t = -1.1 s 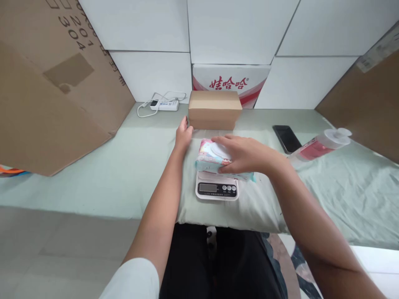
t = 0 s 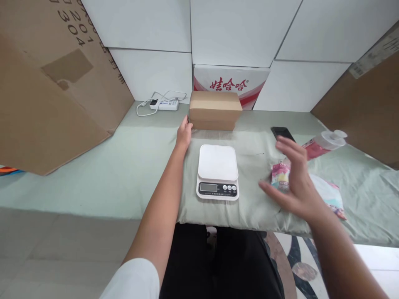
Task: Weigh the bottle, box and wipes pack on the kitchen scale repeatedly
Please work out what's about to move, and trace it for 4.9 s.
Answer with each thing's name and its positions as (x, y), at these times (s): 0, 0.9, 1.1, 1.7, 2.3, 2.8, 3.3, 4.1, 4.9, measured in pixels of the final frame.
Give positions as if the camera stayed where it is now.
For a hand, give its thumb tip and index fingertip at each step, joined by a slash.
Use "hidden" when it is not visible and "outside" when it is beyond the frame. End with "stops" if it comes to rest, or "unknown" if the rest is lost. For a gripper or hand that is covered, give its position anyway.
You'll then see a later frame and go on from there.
small brown cardboard box: (215, 110) (215, 111) (215, 110) (230, 127) (228, 145) stops
left hand: (193, 123)/(192, 112) (194, 119)/(193, 112) (194, 119)/(192, 112) (186, 151)/(186, 134) (184, 170)/(184, 153) (182, 169)/(183, 155) stops

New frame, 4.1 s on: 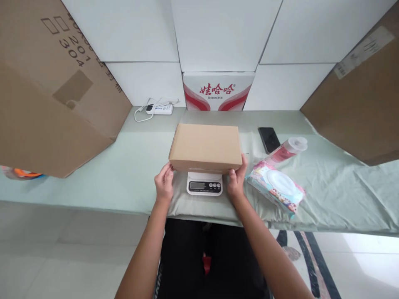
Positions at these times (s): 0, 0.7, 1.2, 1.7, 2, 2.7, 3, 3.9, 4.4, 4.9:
small brown cardboard box: (206, 148) (207, 150) (210, 127) (198, 115) stops
pink bottle with white cap: (284, 151) (284, 151) (284, 151) (284, 151) (284, 151) (284, 151) (268, 144) (206, 151) (206, 152) (284, 136)
left hand: (171, 170)/(173, 161) (171, 171)/(172, 160) (177, 148)/(180, 138) (183, 135)/(179, 122) (179, 134)/(170, 122) (164, 173)/(172, 162) (158, 165)/(165, 157) (158, 162)/(165, 155) stops
right hand: (231, 170)/(239, 152) (232, 171)/(242, 151) (236, 149)/(244, 131) (219, 116)/(219, 108) (231, 157)/(239, 141) (292, 163)/(307, 151) (258, 144)/(269, 138) (205, 156)/(223, 131) (204, 157)/(215, 135) (275, 137)/(290, 129)

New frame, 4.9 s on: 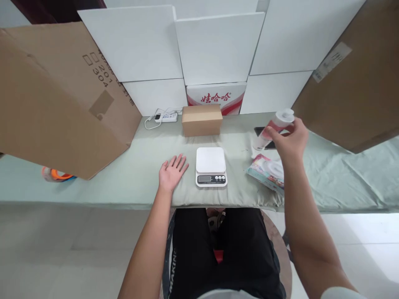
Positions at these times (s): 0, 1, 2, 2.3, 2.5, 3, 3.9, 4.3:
colorful wet wipes pack: (271, 174) (269, 176) (208, 156) (208, 156) (208, 157) (208, 156) (278, 177) (277, 175)
pink bottle with white cap: (273, 130) (279, 144) stops
right hand: (266, 131)/(278, 124) (263, 178)/(262, 157) (208, 164)/(195, 147) (208, 164)/(194, 148) (207, 167)/(195, 146) (207, 165)/(199, 144) (273, 179)/(270, 161) (272, 178)/(271, 160)

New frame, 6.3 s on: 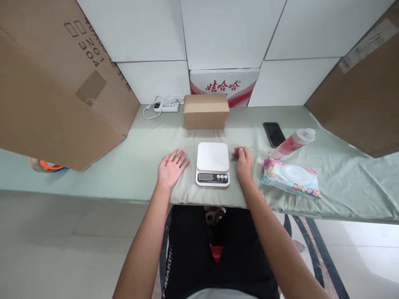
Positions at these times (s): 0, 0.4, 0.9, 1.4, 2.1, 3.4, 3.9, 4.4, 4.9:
small brown cardboard box: (206, 111) (206, 111) (206, 111) (206, 111) (207, 111) (216, 143) stops
left hand: (170, 155)/(178, 150) (170, 155)/(177, 150) (171, 156)/(173, 157) (167, 135)/(167, 129) (189, 130)/(184, 118) (190, 168)/(183, 153) (191, 168)/(184, 152) (191, 169)/(186, 152) (194, 167)/(187, 149)
right hand: (240, 147)/(235, 151) (239, 148)/(234, 152) (239, 148)/(234, 153) (237, 125)/(235, 121) (225, 119)/(226, 110) (246, 163)/(251, 147) (247, 158)/(247, 147) stops

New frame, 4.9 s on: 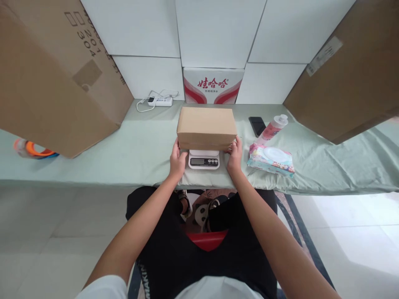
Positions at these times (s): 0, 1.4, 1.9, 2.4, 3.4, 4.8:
small brown cardboard box: (206, 128) (209, 128) (200, 103) stops
left hand: (187, 152)/(180, 136) (187, 146)/(182, 133) (185, 121)/(183, 108) (179, 120)/(177, 117) (176, 116)/(177, 113) (175, 130)/(173, 138)
right hand: (233, 142)/(233, 134) (232, 145)/(234, 133) (217, 110)/(219, 104) (217, 114)/(218, 109) (229, 127)/(224, 127) (263, 166)/(260, 145)

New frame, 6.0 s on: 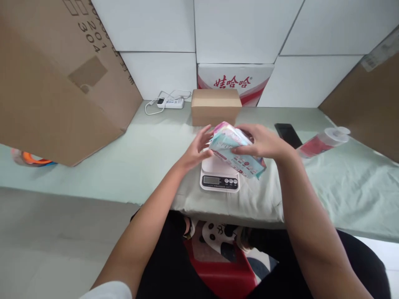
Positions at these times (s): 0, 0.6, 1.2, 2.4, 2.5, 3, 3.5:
colorful wet wipes pack: (237, 150) (220, 149) stops
left hand: (213, 150)/(213, 127) (207, 165)/(205, 131) (206, 168)/(202, 132) stops
right hand: (231, 150)/(232, 140) (221, 165)/(219, 137) (233, 167)/(240, 142) (232, 168)/(241, 137) (232, 167)/(239, 135) (233, 167)/(237, 135) (227, 169)/(228, 132)

